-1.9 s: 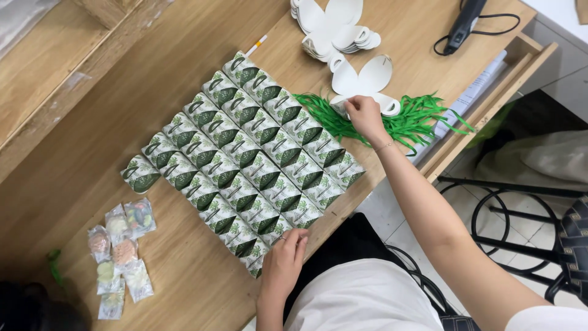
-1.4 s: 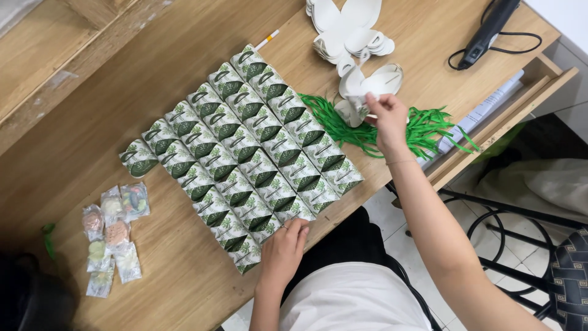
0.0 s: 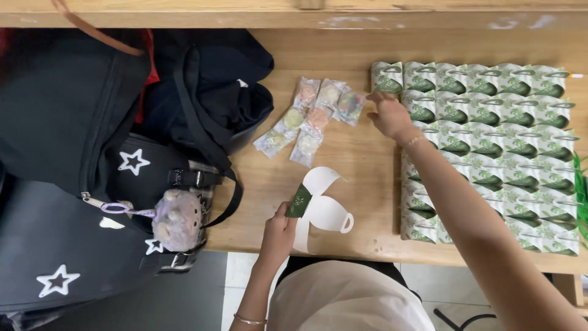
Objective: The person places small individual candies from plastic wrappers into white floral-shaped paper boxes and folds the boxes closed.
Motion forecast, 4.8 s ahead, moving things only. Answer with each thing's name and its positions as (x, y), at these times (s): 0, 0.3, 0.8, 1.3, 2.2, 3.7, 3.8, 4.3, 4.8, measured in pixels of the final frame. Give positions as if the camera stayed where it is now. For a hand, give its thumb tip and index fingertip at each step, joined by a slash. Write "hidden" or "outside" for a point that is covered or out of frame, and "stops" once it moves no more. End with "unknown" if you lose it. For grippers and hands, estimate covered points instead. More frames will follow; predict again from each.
petal-shaped paper box, white inside with green print: (317, 208) (271, 208) (275, 182) (295, 173) (297, 179) (310, 192) (306, 187) (303, 185) (295, 179)
multicolored candy in clear wrapper: (349, 105) (335, 108) (340, 122) (307, 173) (297, 180) (310, 187) (303, 188) (308, 183) hidden
left hand: (295, 210)/(295, 207) (258, 217)/(259, 208) (267, 195)/(267, 185) (281, 177)/(289, 164) (297, 185)/(286, 170) (314, 198)/(290, 161) (309, 197)/(291, 168) (306, 190)/(299, 179) (304, 190)/(281, 153)
right hand: (367, 115)/(368, 99) (340, 100)/(327, 93) (345, 128)/(349, 105) (308, 173)/(317, 162) (336, 184)/(338, 183) (308, 194)/(312, 172) (310, 190)/(314, 173) (324, 177)/(341, 164) (320, 190)/(325, 186)

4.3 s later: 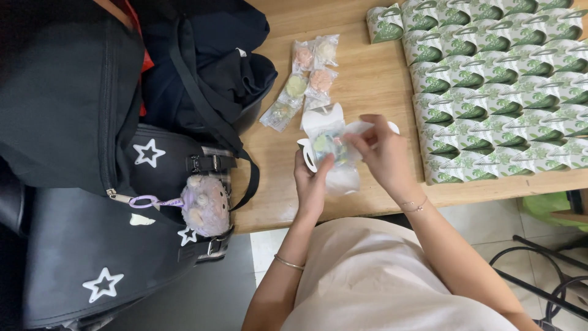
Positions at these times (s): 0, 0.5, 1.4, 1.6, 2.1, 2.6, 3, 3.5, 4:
petal-shaped paper box, white inside with green print: (331, 150) (323, 145) (343, 144) (339, 158) (345, 161) (346, 161) (347, 159) stops
left hand: (330, 156)/(320, 147) (329, 156)/(298, 122) (337, 162)/(283, 141) (322, 157)/(316, 139) (340, 164)/(338, 148) (343, 163)/(341, 148) (341, 158)/(343, 149) stops
right hand: (348, 139)/(363, 121) (347, 152)/(350, 147) (360, 147)/(361, 143) (352, 155)/(351, 151) (348, 159)/(345, 154) (351, 157)/(350, 154) (352, 157)/(354, 154) (361, 160)/(361, 153) (369, 165)/(372, 144)

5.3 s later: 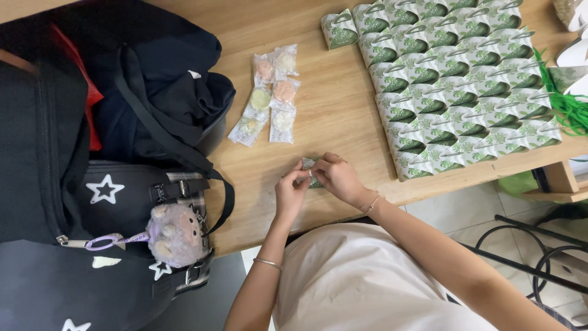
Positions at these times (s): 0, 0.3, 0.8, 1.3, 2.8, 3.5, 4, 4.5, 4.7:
petal-shaped paper box, white inside with green print: (311, 173) (310, 174) (312, 175) (315, 173) (339, 63) (348, 60) stops
petal-shaped paper box, white inside with green print: (573, 77) (573, 77) (573, 77) (573, 77) (573, 77) (573, 77) (573, 77) outside (585, 85)
left hand: (309, 179)/(308, 174) (306, 187)/(306, 176) (309, 174)/(306, 173) (314, 175)/(308, 176) (269, 194)/(269, 193) (310, 180)/(311, 181) (367, 163)/(369, 162) (421, 164)/(421, 163) (441, 164)/(440, 162)
right hand: (316, 175)/(315, 172) (311, 176)/(315, 171) (317, 177)/(317, 173) (320, 176)/(318, 173) (346, 55)/(339, 48) (429, 136)/(431, 127) (586, 130)/outside (576, 86)/(584, 81) (566, 86)/(562, 91)

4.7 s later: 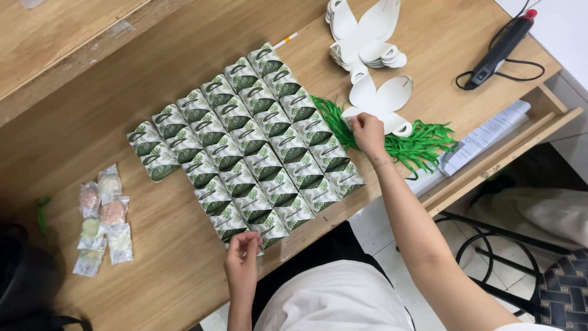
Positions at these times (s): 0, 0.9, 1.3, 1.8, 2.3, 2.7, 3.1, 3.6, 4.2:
petal-shaped paper box, white inside with green print: (377, 105) (331, 122) (199, 252) outside outside outside (132, 320) (150, 276) (137, 266)
pale white candy in clear wrapper: (119, 244) (119, 244) (119, 244) (119, 244) (116, 265) (112, 260) (136, 257) (92, 305) (115, 282)
left hand: (254, 239)/(256, 236) (246, 228)/(261, 218) (193, 270)/(198, 256) outside outside outside outside (102, 302)/(138, 287) (127, 283)/(127, 271)
right hand: (351, 117)/(355, 120) (354, 126)/(346, 122) (199, 321)/(195, 310) (169, 250)/(166, 245) (118, 263)/(140, 256) (116, 263)/(131, 246) (141, 254)/(151, 240) (115, 295)/(120, 280) (138, 256)/(141, 227)

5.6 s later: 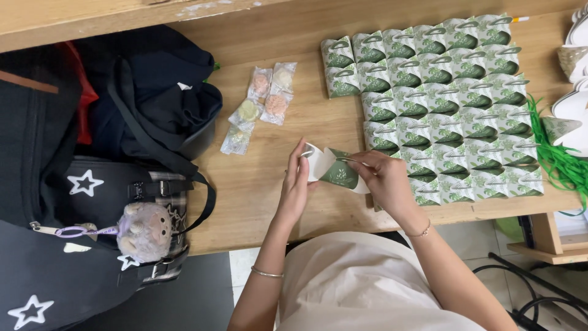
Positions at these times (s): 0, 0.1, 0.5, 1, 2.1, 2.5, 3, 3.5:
petal-shaped paper box, white inside with green print: (334, 168) (333, 168) (339, 173) (332, 175) (324, 177) (324, 175) (321, 174) (317, 175)
left hand: (303, 158)/(302, 140) (310, 160)/(313, 142) (329, 170)/(329, 154) (321, 176)/(320, 169) (321, 179)/(315, 174) (316, 177)/(310, 174) (318, 176)/(314, 171) (319, 185)/(310, 172)
right hand: (353, 164)/(350, 157) (349, 165)/(346, 158) (346, 168)/(345, 152) (341, 173)/(339, 165) (329, 182)/(328, 173) (341, 172)/(349, 157) (329, 181)/(331, 165) (321, 180)/(319, 176)

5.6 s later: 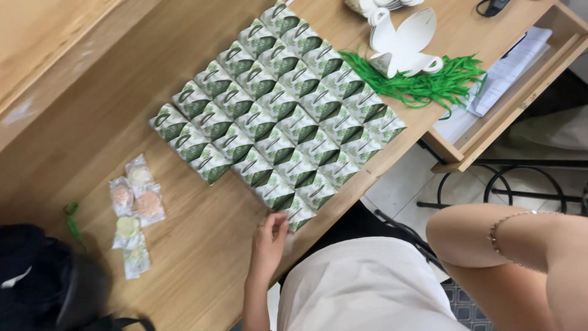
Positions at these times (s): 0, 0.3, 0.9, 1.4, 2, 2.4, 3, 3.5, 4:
petal-shaped paper box, white inside with green print: (401, 48) (401, 48) (389, 68) (396, 72) (300, 184) (246, 252) (223, 255) (232, 258) (225, 253)
folded green and white leaf-print box: (297, 212) (297, 212) (302, 212) (300, 218) (279, 245) stops
left hand: (286, 223)/(285, 217) (303, 198)/(298, 194) (318, 189)/(311, 188) (342, 170)/(336, 171) (300, 199)/(290, 194) (231, 274)/(229, 268) (176, 305)/(196, 276) (159, 214)/(149, 220) (176, 209)/(139, 215)
right hand: outside outside (379, 80)/(385, 86) (435, 48)/(426, 50) (346, 224)/(342, 224) (282, 247)/(277, 239) (248, 245)/(246, 234) (259, 245)/(255, 223) (278, 249)/(272, 240)

